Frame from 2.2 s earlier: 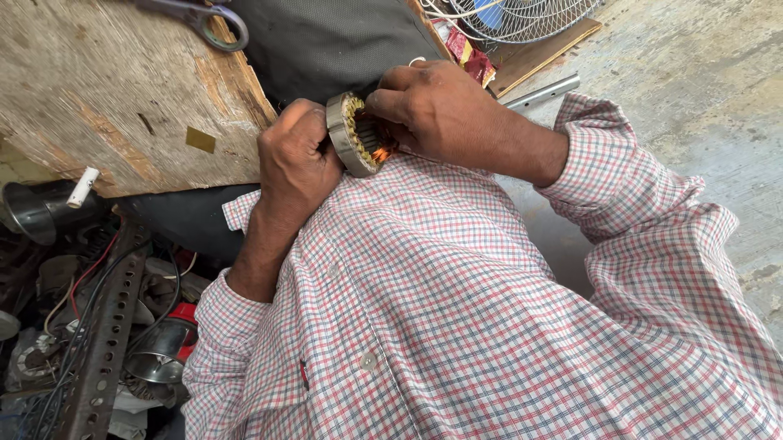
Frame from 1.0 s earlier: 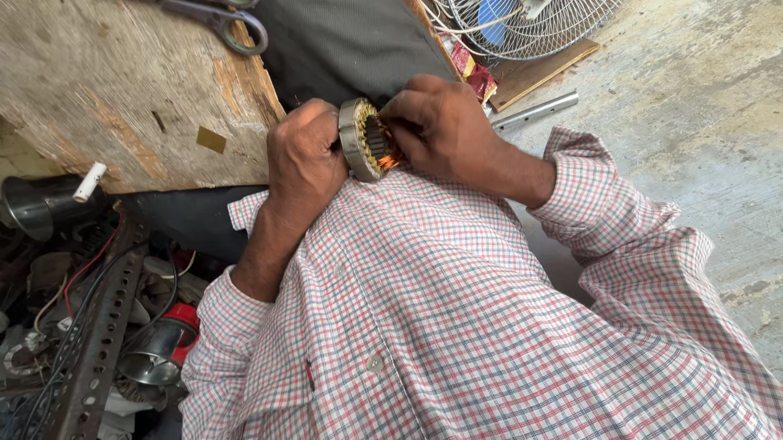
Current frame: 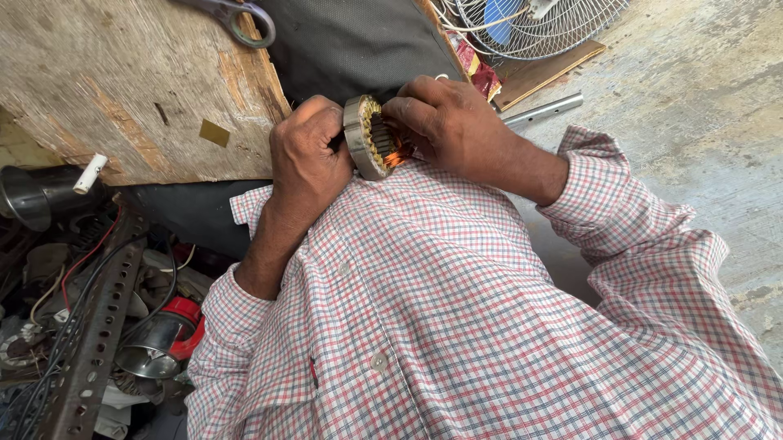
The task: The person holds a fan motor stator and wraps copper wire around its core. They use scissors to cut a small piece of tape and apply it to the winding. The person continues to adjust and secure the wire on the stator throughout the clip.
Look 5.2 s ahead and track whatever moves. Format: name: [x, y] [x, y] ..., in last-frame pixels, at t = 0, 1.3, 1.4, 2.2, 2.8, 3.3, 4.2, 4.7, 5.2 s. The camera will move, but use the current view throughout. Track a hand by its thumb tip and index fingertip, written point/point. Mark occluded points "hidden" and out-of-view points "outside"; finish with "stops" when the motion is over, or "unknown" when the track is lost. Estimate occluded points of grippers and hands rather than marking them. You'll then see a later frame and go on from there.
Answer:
metal stator with copper winding: [373, 137] [372, 163] [371, 159] [358, 207] [363, 210] [376, 201] [392, 134] [399, 62] [415, 76]
left hand: [355, 123]/[339, 137] [366, 132]/[361, 111] [364, 125]/[359, 104] [341, 205]/[367, 196] [346, 217]/[351, 203] [350, 269]/[335, 253] [330, 196]/[287, 147] [198, 96]/[162, 74] unknown
right hand: [400, 139]/[386, 107] [398, 121]/[379, 105] [395, 113]/[378, 94] [385, 174]/[357, 143] [396, 184]/[361, 155] [397, 183]/[365, 137] [399, 117]/[381, 60] [408, 25]/outside [421, 51]/[412, 11]

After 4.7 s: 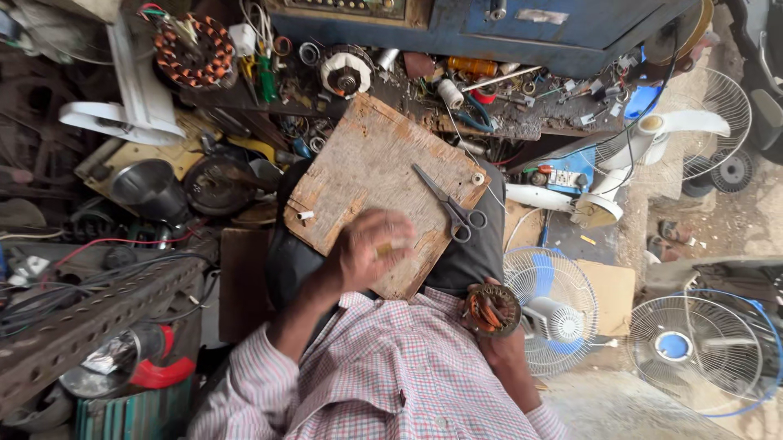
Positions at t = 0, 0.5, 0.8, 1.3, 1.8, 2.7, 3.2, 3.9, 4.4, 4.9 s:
metal stator with copper winding: [493, 309] [492, 325] [493, 327] [495, 320] [495, 323] [457, 309] stops
purple-handled scissors: [449, 205] [449, 205] [449, 205] [449, 205] [449, 205] [401, 216] [401, 214] [401, 216] [417, 227] [432, 240]
small yellow piece of insulating tape: [384, 248] [384, 248] [384, 248] [384, 248] [388, 254] hidden hidden [340, 245] [331, 244] [322, 243]
right hand: [494, 298]/[487, 277] [488, 315]/[488, 294] [489, 317]/[489, 296] [476, 324]/[496, 291] [497, 315]/[496, 289] [434, 229]/[427, 213] [433, 225]/[421, 205] [434, 223]/[418, 198] [442, 234]/[434, 204] [440, 240]/[438, 207]

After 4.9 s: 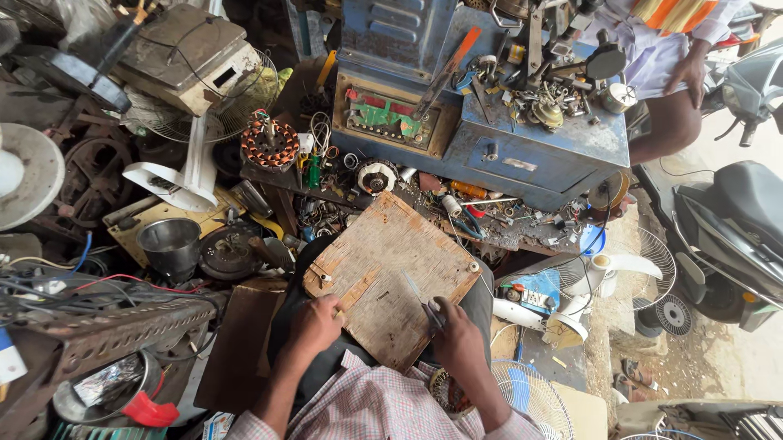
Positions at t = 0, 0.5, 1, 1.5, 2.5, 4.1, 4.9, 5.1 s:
purple-handled scissors: [434, 318] [403, 348] [401, 348] [410, 342] [410, 347] [401, 345] [412, 333] [417, 336]
small yellow piece of insulating tape: [336, 310] [386, 288] [397, 302] [392, 294] [396, 297] [397, 297] hidden hidden
left hand: [351, 309]/[345, 303] [378, 288]/[378, 281] [390, 299]/[389, 293] [389, 289]/[389, 280] [392, 292]/[390, 287] [400, 303]/[400, 292] [408, 295]/[410, 290] [408, 244]/[412, 243]
right hand: [436, 328]/[436, 297] [408, 396]/[402, 341] [402, 393]/[394, 342] [408, 389]/[400, 338] [410, 394]/[403, 342] [401, 391]/[391, 352] [405, 377]/[398, 341] [419, 373]/[416, 336]

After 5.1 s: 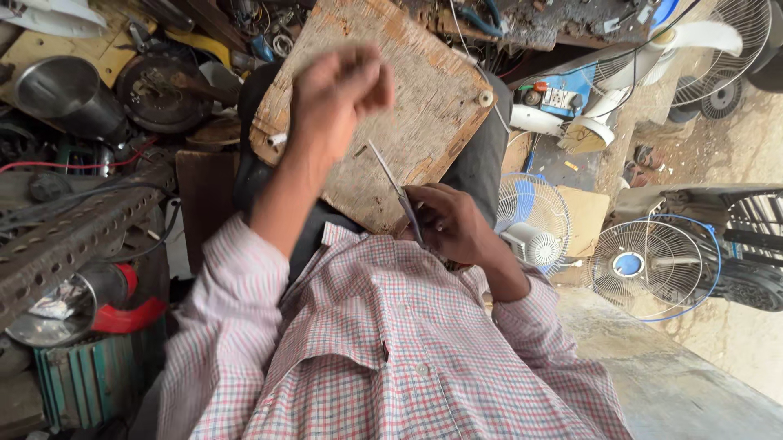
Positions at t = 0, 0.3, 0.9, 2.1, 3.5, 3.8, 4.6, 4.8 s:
purple-handled scissors: [403, 198] [420, 164] [437, 177] [437, 177] [398, 213] [400, 210] [423, 152] [447, 175]
small yellow piece of insulating tape: hidden hidden hidden hidden [393, 163] [388, 164] [398, 183] hidden
right hand: [411, 228]/[404, 187] [431, 191]/[435, 181] [455, 160]/[469, 131] [443, 185]/[449, 175] [392, 254]/[392, 193] [392, 250]/[393, 192] [429, 182]/[425, 171] [432, 213]/[431, 193]

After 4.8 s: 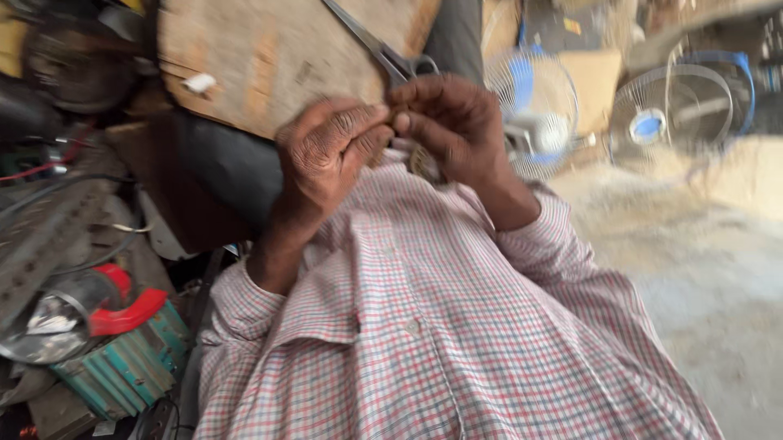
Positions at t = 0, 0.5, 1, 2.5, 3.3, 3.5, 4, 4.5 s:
metal stator with copper winding: [425, 164] [443, 164] [450, 161] [431, 218] [446, 218] [445, 222] [461, 213] [463, 194]
left hand: [387, 132]/[378, 108] [411, 165]/[404, 154] outside [396, 240]/[394, 230] [404, 243]/[406, 236] [405, 243]/[400, 238] [398, 222]/[404, 219] [435, 205]/[448, 186]
right hand: [400, 120]/[393, 95] [446, 165]/[459, 123] [458, 155]/[451, 125] [430, 215]/[406, 185] [447, 208]/[419, 185] [449, 219]/[423, 187] [456, 210]/[444, 174] [453, 214]/[433, 161]

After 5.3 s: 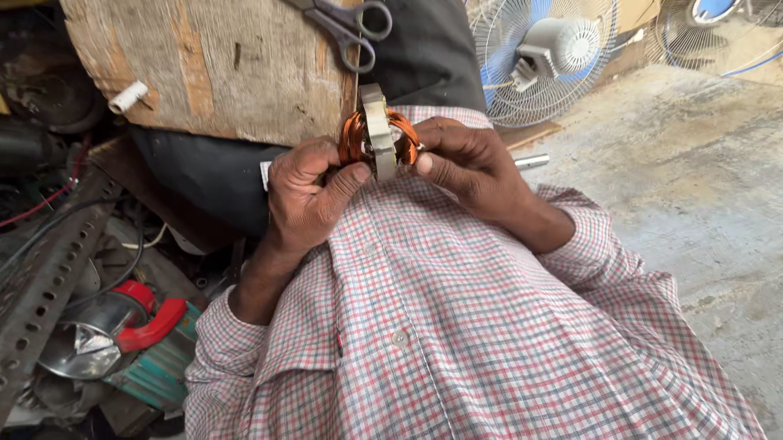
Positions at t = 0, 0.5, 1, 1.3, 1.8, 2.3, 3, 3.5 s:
metal stator with copper winding: [379, 134] [377, 138] [382, 143] [376, 142] [374, 143] [381, 167] [388, 177] [395, 177]
left hand: [371, 171]/[360, 169] [369, 182]/[361, 176] [381, 186]/[373, 180] [370, 183]/[361, 177] [367, 182]/[362, 172] [366, 199]/[369, 193] [375, 219]/[365, 216] [383, 228]/[355, 224]
right hand: [420, 163]/[398, 145] [418, 160]/[399, 149] [418, 147]/[403, 128] [410, 168]/[393, 134] [420, 159]/[396, 136] [426, 170]/[403, 158] [428, 178]/[414, 178] [438, 209]/[417, 179]

